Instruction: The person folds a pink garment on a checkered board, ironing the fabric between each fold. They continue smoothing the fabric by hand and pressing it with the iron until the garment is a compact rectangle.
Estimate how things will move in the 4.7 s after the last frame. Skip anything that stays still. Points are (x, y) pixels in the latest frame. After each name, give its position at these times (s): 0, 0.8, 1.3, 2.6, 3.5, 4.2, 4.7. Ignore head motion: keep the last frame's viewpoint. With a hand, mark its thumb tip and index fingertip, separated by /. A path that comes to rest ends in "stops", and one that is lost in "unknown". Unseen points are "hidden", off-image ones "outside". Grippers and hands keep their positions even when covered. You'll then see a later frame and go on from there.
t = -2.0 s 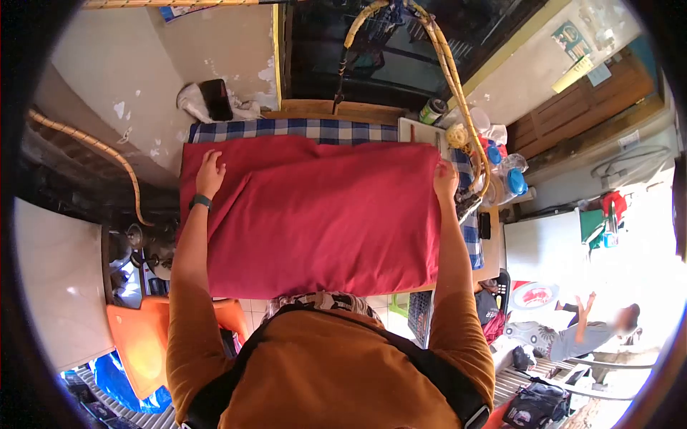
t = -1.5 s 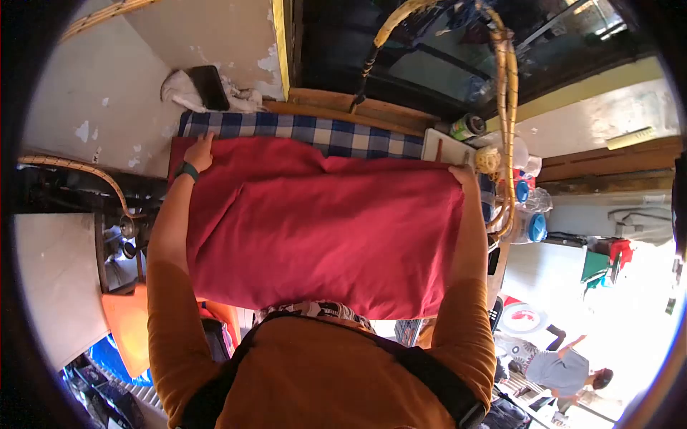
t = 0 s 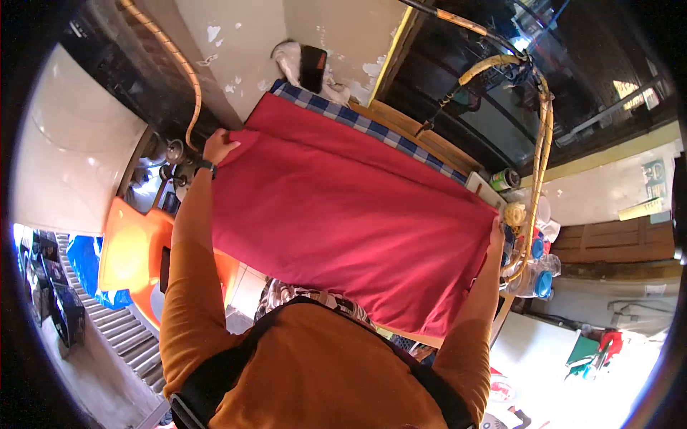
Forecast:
pink-red fabric garment: (349, 214) (350, 213) (355, 216) (374, 229) (339, 219) (352, 220) (370, 227)
left hand: (238, 143)/(229, 134) (242, 132)/(243, 130) (262, 96)/(256, 89) (227, 187)/(219, 184) (205, 211)/(202, 209) (214, 210)/(204, 203) (227, 203)/(213, 192)
right hand: (496, 213)/(497, 215) (494, 213)/(491, 212) (499, 224)/(491, 221) (481, 314)/(486, 315) (457, 320)/(454, 322) (458, 320)/(453, 327) (462, 322)/(471, 321)

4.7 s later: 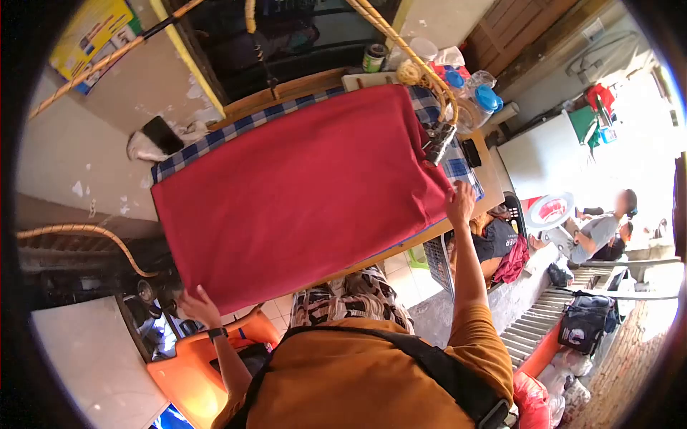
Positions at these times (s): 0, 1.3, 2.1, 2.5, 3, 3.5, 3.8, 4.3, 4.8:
pink-red fabric garment: (301, 193) (353, 171) (353, 171) (353, 171) (353, 171) (353, 171) (329, 186) (312, 193) (303, 207)
black steam iron with hose: (439, 143) (477, 189) (443, 180) (442, 183) (442, 133) (431, 132) stops
left hand: (200, 284)/(185, 287) (399, 135)/(409, 126) (403, 96)/(400, 85) (408, 90)/(406, 81) (372, 178)/(366, 161) (412, 210)/(410, 188) (419, 216)/(416, 192) (426, 216)/(426, 192) (423, 207)/(415, 182)
right hand: (450, 188)/(456, 181) (486, 194)/(471, 168) (447, 180)/(451, 165) (456, 194)/(442, 169) (447, 127)/(451, 122) (451, 185)/(459, 185) (456, 194)/(461, 200) (460, 200)/(462, 202) (445, 142)/(446, 121)

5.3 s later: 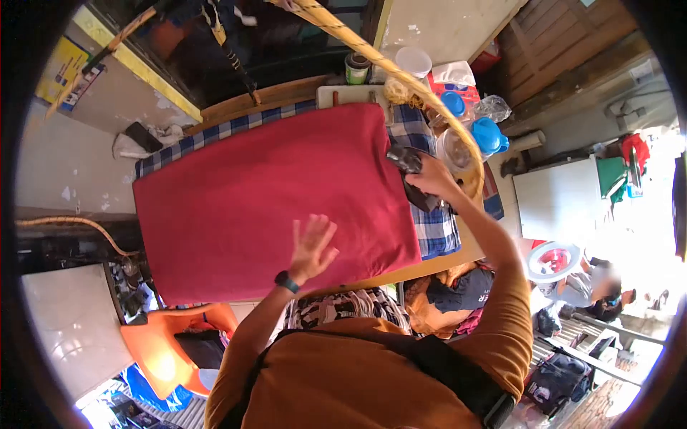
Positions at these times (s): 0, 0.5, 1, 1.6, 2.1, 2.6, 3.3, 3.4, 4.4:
black steam iron with hose: (416, 177) (362, 246) (387, 158) (364, 131) (288, 152) (239, 162) (150, 202) (145, 207) (270, 171)
left hand: (336, 247)/(334, 222) (385, 111)/(388, 100) (325, 110)/(324, 102) (172, 279)/(163, 286) (154, 170)/(150, 163) (146, 167)/(144, 171) (151, 267)/(141, 264) (153, 273)/(146, 271) (153, 277)/(155, 282)
right hand: (410, 175)/(418, 156) (356, 259)/(369, 229) (394, 152)/(403, 145) (356, 115)/(369, 122) (278, 135)/(291, 145) (229, 147)/(235, 155) (137, 193)/(145, 192) (130, 201)/(139, 199) (259, 152)/(266, 159)

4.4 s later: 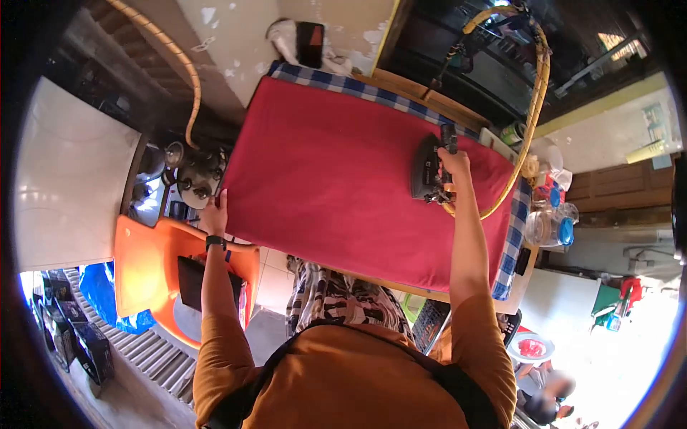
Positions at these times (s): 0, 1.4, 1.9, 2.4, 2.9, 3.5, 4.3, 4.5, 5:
pink-red fabric garment: (360, 184) (349, 190) (369, 186) (372, 189) (376, 189) (381, 190) (374, 192) (382, 191) (392, 196)
black steam iron with hose: (433, 167) (371, 175) (348, 228) (431, 212) (432, 266) (518, 233) (435, 178) (390, 246) (510, 234)
left hand: (225, 188)/(216, 194) (224, 210)/(214, 207) (236, 230)/(228, 218) (221, 218)/(225, 217) (225, 220)/(225, 220) (222, 218)/(223, 215) (241, 226)/(242, 225) (246, 225)/(247, 226) (250, 232)/(245, 234)
right hand: (440, 148)/(442, 158) (369, 166)/(382, 162) (341, 231)/(352, 226) (436, 207)/(444, 205) (438, 282)/(434, 266) (528, 228)/(533, 222) (436, 169)/(441, 178) (389, 252)/(393, 236) (515, 226)/(527, 225)

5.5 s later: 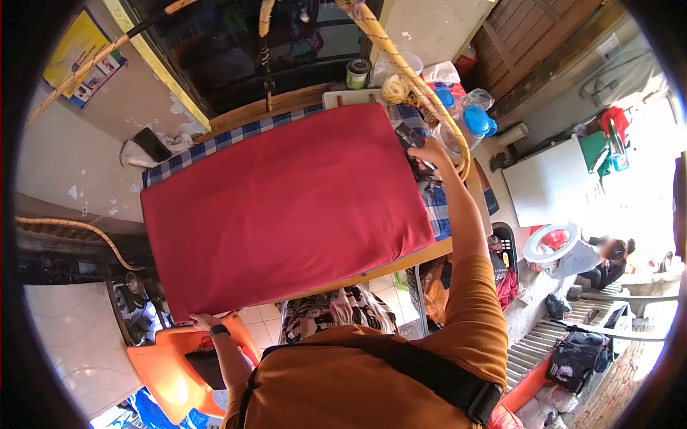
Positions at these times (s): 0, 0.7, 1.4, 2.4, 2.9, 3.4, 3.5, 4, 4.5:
pink-red fabric garment: (288, 209) (287, 215) (287, 219) (284, 257) (255, 284) (258, 250) (260, 249) (266, 243) (272, 241)
left hand: (188, 310)/(194, 310) (183, 294)/(187, 290) (174, 300)/(174, 293) (146, 323)/(130, 320) (131, 354)/(132, 344) (137, 269)/(139, 266) (140, 266)/(142, 263) (148, 261)/(146, 260) (164, 308)/(171, 309)
right hand: (410, 149)/(416, 152) (419, 227)/(438, 225) (426, 223)/(427, 227) (434, 227)/(433, 225) (455, 250)/(463, 239) (369, 166)/(371, 158) (368, 166)/(370, 158) (370, 168)/(377, 158) (400, 214)/(403, 218)

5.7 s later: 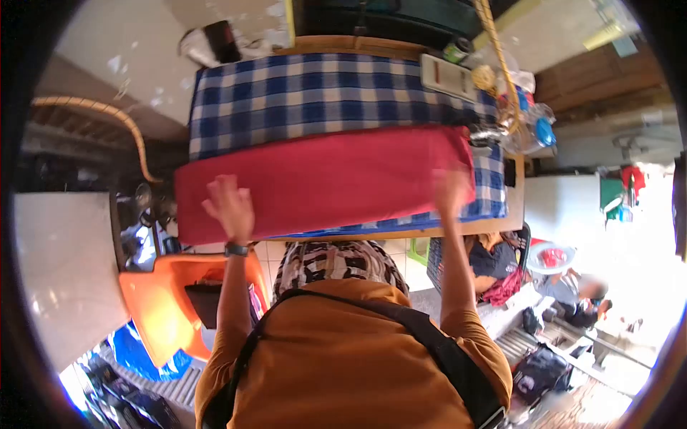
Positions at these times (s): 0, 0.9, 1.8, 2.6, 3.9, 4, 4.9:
pink-red fabric garment: (327, 178) (327, 178) (327, 178) (310, 179) (265, 181) (273, 178) (325, 182)
black steam iron with hose: (486, 136) (474, 132) (422, 162) (384, 196) (220, 223) (224, 215) (337, 83)
left hand: (244, 192)/(231, 179) (435, 169)/(440, 143) (295, 126)/(287, 127) (241, 224)/(241, 226) (175, 239)/(177, 237) (176, 239)/(179, 237) (225, 215)/(210, 215)
right hand: (436, 178)/(442, 170) (480, 136)/(473, 116) (428, 152)/(436, 145) (388, 202)/(380, 185) (202, 230)/(204, 208) (204, 217)/(207, 199) (448, 155)/(462, 151)

